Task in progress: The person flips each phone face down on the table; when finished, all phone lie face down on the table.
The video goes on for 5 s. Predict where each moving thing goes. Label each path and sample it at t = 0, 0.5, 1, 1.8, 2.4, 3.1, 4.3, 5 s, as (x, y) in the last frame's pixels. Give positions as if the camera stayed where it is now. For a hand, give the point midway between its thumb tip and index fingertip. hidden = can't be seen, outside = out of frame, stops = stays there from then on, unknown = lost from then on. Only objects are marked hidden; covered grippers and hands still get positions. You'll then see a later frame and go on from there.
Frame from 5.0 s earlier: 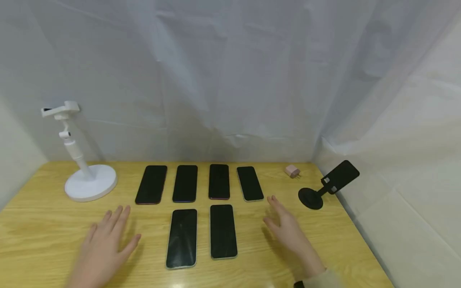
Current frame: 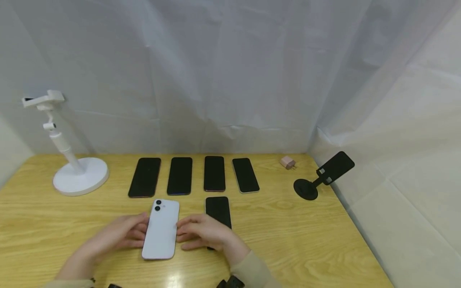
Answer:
white phone: (161, 229) (170, 231) stops
white phone: (218, 222) (218, 222) (218, 222) (218, 222) (218, 222) (219, 222) (209, 218) (201, 219)
left hand: (147, 218) (150, 215) (150, 213) (185, 211) (197, 211) (196, 211) (197, 206) (187, 204)
right hand: (174, 224) (184, 216) (184, 216) (222, 199) (224, 200) (223, 199) (206, 199) (201, 209)

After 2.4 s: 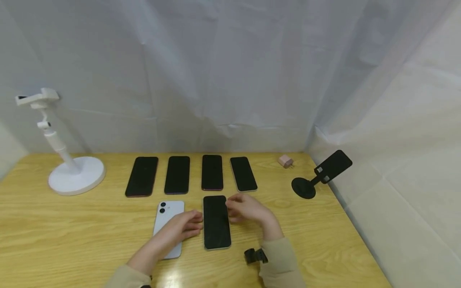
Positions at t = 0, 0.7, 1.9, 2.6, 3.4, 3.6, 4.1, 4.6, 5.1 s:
white phone: (216, 222) (216, 222) (207, 217) (198, 219) (200, 221) (206, 222) (210, 222) stops
left hand: (194, 211) (194, 211) (194, 205) (184, 203) (183, 208) (186, 211) (191, 214) stops
right hand: (222, 199) (221, 198) (203, 198) (198, 209) (206, 206) (211, 206) (217, 205) stops

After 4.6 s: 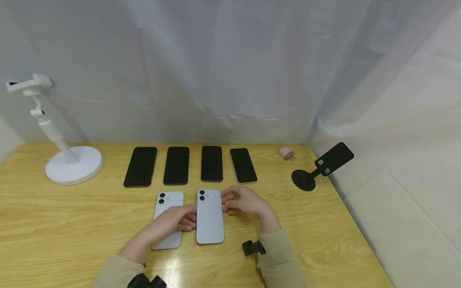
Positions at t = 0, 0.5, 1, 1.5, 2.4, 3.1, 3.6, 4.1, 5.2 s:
pink phone: (140, 166) (140, 166) (140, 166) (140, 166) (140, 166) (139, 169) (135, 166) (128, 165) (127, 169)
left hand: (192, 208) (190, 206) (177, 195) (126, 173) (112, 174) (115, 176) (118, 175) (112, 175) (103, 179)
right hand: (218, 197) (218, 197) (217, 194) (192, 190) (150, 173) (152, 173) (137, 169) (125, 172) (136, 181)

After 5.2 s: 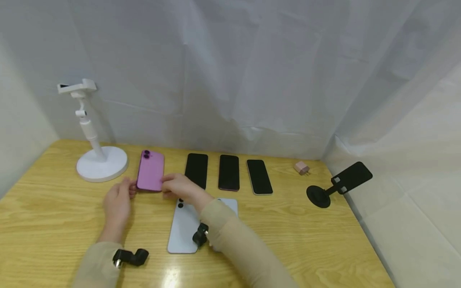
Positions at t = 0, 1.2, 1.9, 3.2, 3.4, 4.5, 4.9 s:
blue phone: (196, 171) (196, 171) (196, 171) (195, 172) (195, 172) (184, 168) (180, 168)
left hand: (128, 178) (134, 179) (160, 173) (183, 178) (182, 178) (179, 165) (172, 167)
right hand: (158, 183) (167, 182) (201, 174) (200, 177) (199, 177) (183, 170) (180, 174)

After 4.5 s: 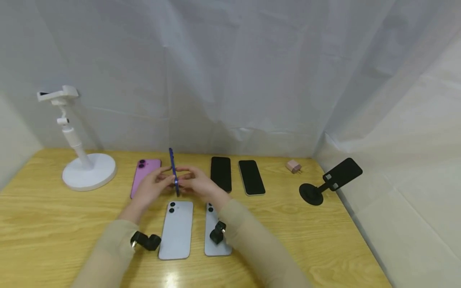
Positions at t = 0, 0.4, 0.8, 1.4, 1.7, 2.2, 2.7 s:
blue phone: (174, 172) (170, 172) (166, 174) (183, 175) stops
left hand: (169, 169) (162, 171) (157, 177) (171, 178) (173, 183) (174, 183) (177, 177)
right hand: (174, 174) (170, 179) (168, 180) (182, 181) (186, 182) (187, 182) (192, 176)

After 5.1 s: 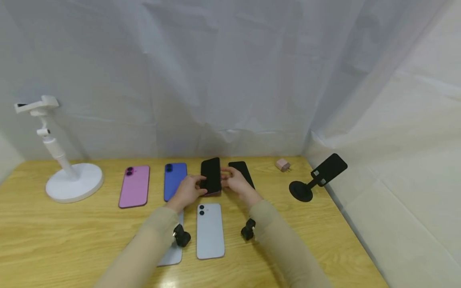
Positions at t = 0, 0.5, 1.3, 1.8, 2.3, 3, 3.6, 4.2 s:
pink phone: (210, 175) (208, 173) (202, 175) (197, 175) (195, 176) (205, 176) (206, 179) (207, 180)
left hand: (202, 183) (204, 179) (198, 173) (189, 173) (187, 177) (196, 177) (194, 183) (195, 184)
right hand: (215, 174) (211, 171) (200, 174) (194, 178) (196, 182) (206, 183) stops

